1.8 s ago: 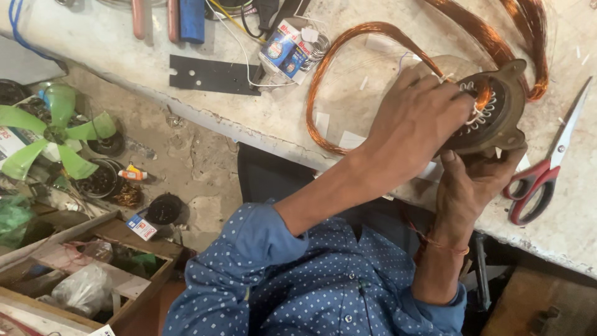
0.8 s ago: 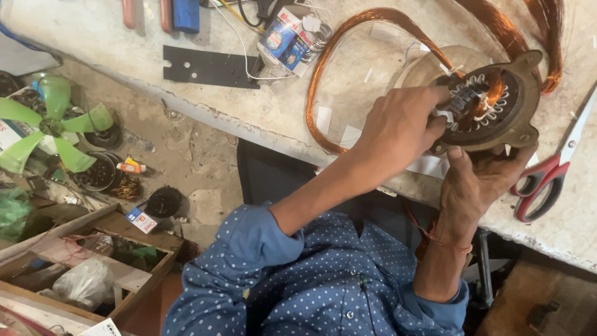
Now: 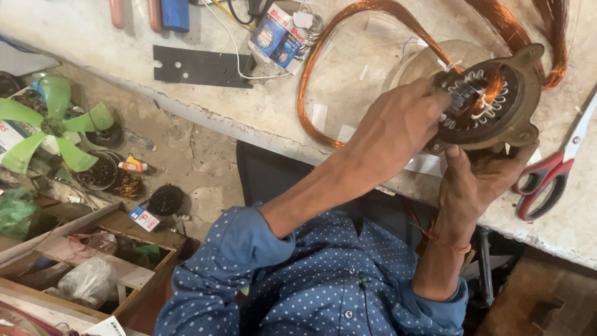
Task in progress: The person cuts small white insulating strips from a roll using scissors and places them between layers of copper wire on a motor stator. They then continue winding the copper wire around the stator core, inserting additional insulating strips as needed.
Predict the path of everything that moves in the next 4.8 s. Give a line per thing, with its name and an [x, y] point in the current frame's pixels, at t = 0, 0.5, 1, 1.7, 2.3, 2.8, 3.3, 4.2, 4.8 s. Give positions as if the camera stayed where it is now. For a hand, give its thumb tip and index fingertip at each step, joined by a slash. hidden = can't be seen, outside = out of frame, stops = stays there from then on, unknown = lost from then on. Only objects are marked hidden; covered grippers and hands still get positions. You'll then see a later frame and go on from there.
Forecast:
round metal motor stator: [487, 101] [485, 101] [486, 100] [484, 101] [464, 101] [460, 101] [455, 99] [467, 102] [454, 96]
looped copper wire coil: [364, 71] [363, 70] [363, 70] [363, 67] [356, 67] [354, 68] [354, 68] [365, 63] [350, 64]
left hand: [435, 120]/[444, 100] [435, 119]/[430, 104] [443, 116]/[448, 105] [438, 116]/[450, 102] [421, 116]/[433, 94] [402, 120]/[425, 110] [404, 125]/[416, 116] [403, 135]/[428, 107] [374, 139]/[401, 103]
right hand: [450, 141]/[526, 118] [449, 143]/[525, 120] [449, 144]/[531, 119] [447, 143]/[523, 116] [431, 140]/[482, 134] [428, 141]/[477, 135] [426, 141]/[476, 129] [430, 140]/[480, 124] [426, 139]/[485, 112]

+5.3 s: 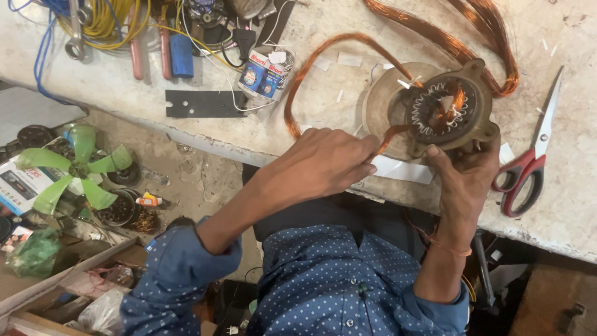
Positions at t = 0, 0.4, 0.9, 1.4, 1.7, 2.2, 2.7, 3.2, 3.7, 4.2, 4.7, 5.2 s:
left hand: [369, 170]/[363, 153] [340, 174]/[325, 165] [424, 110]/[437, 88] [412, 87]/[432, 77] [416, 88]/[432, 79] [417, 92]/[434, 70] [405, 97]/[440, 78] [417, 93]/[423, 86] [416, 93]/[422, 88] [411, 110]/[410, 98] [405, 116]/[416, 101] [325, 93]/[328, 83]
right hand: [428, 147]/[470, 118] [426, 150]/[466, 120] [428, 147]/[464, 119] [420, 140]/[466, 112] [415, 137]/[456, 110] [420, 140]/[469, 114] [417, 138]/[452, 104] [415, 139]/[447, 113] [416, 138]/[447, 107] [416, 136]/[450, 101] [418, 138]/[452, 106] [412, 138]/[449, 110]

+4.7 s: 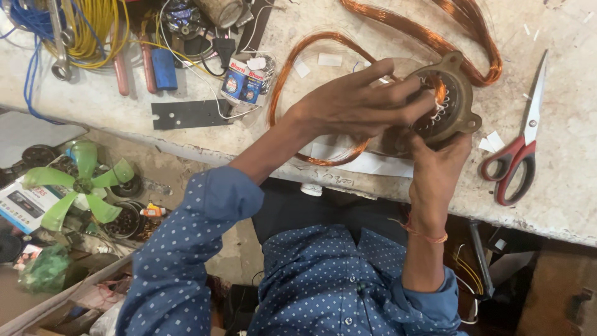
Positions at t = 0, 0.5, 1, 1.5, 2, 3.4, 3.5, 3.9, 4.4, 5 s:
round metal motor stator: [435, 103] [432, 102] [417, 104] [412, 105] [425, 103] stops
small white insulating strip: [494, 140] [494, 140] [515, 141] [538, 143] [562, 145] hidden hidden hidden hidden hidden
left hand: [394, 111]/[404, 95] [313, 94]/[315, 84] [488, 178]/[497, 153] [495, 161]/[494, 157] [553, 159]/[578, 146] [393, 98]/[402, 83] [395, 97]/[401, 84] [395, 95]/[397, 88] [399, 97]/[405, 77] [388, 91]/[403, 84]
right hand: [408, 132]/[440, 98] [402, 133]/[437, 102] [397, 139]/[435, 119] [384, 136]/[434, 127] [401, 137]/[440, 111] [403, 133]/[432, 108] [402, 133]/[432, 109] [401, 130]/[431, 108] [403, 129]/[435, 106] [399, 132]/[429, 108]

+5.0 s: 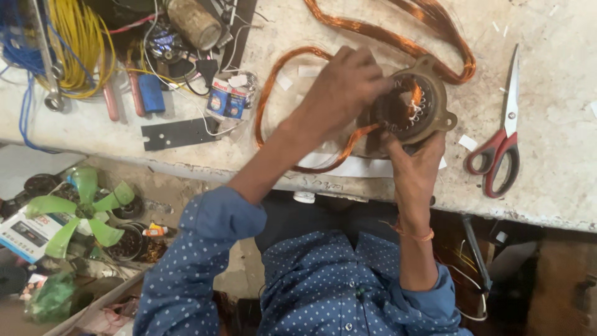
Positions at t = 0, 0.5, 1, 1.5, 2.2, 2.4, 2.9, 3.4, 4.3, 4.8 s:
looped copper wire coil: [312, 108] [313, 111] [311, 112] [313, 112] [311, 112] [311, 110] [311, 109] [339, 132] [357, 151] [360, 148]
left hand: [371, 95]/[385, 88] [390, 74]/[398, 70] [390, 87]/[398, 66] [385, 80]/[402, 61] [364, 154]/[370, 120] [353, 152]/[359, 131] [346, 174]/[336, 157] [354, 102]/[372, 111] [391, 97]/[396, 114] [419, 105]/[408, 109]
right hand: [386, 134]/[413, 108] [387, 132]/[416, 106] [387, 132]/[420, 105] [387, 132]/[418, 103] [388, 133]/[411, 107] [389, 131]/[412, 104] [412, 151]/[439, 101] [370, 166]/[378, 133] [376, 186]/[362, 173] [391, 131]/[423, 107]

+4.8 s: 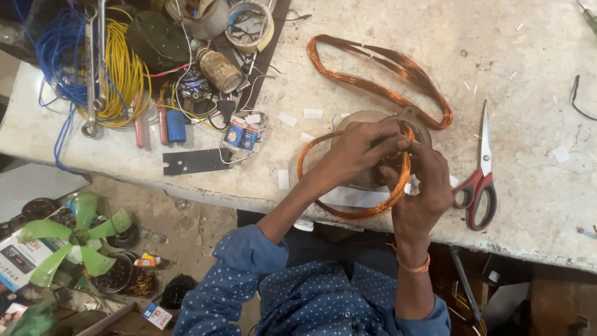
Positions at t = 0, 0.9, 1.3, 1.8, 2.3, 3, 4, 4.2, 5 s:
round metal motor stator: [399, 149] [399, 149] [399, 149] [399, 149] [392, 161] [397, 164] [392, 154] [389, 155] [396, 156]
looped copper wire coil: [356, 175] [372, 187] [378, 187] [374, 175] [358, 186] [360, 193] [354, 175] [351, 180] [344, 182]
left hand: [407, 143]/[398, 147] [393, 138]/[399, 140] [404, 151]/[413, 132] [391, 143]/[408, 133] [367, 168]/[384, 148] [368, 168]/[387, 158] [370, 144]/[380, 132] [368, 150]/[376, 141] [383, 167]/[379, 159]
right hand: [383, 165]/[410, 145] [410, 165]/[414, 157] [413, 169]/[422, 162] [426, 161]/[443, 147] [429, 170]/[421, 162] [432, 183]/[423, 172] [422, 167]/[415, 159] [420, 171]/[413, 163] [423, 164]/[422, 157]

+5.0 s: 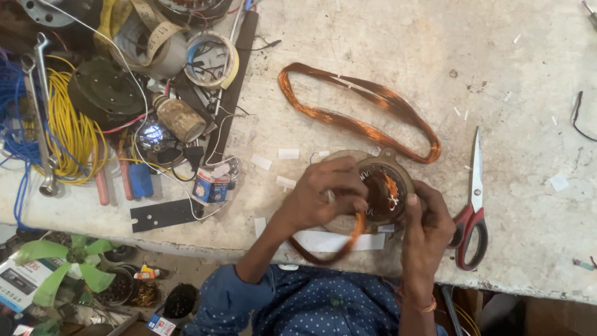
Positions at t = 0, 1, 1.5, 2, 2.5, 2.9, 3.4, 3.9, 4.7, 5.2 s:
round metal motor stator: [382, 189] [375, 192] [369, 192] [381, 192] [396, 189] [400, 189] [403, 189] [404, 189] [408, 185] [418, 180]
looped copper wire coil: [326, 224] [317, 213] [314, 211] [317, 196] [331, 184] [328, 181] [335, 179] [337, 180] [335, 178] [344, 200]
left hand: [367, 208]/[363, 197] [348, 182]/[349, 171] [335, 179]/[343, 169] [352, 183]/[360, 168] [354, 188]/[366, 165] [368, 197]/[376, 169] [376, 185]/[384, 164] [379, 192]/[388, 166] [384, 175]/[382, 164] [377, 172]/[374, 164]
right hand: [411, 195]/[411, 183] [394, 194]/[385, 185] [388, 196]/[373, 184] [398, 203]/[388, 199] [410, 204]/[411, 194] [415, 211]/[416, 196] [410, 195]/[419, 180] [418, 202]/[423, 166] [415, 197]/[420, 169] [440, 185]/[443, 180]

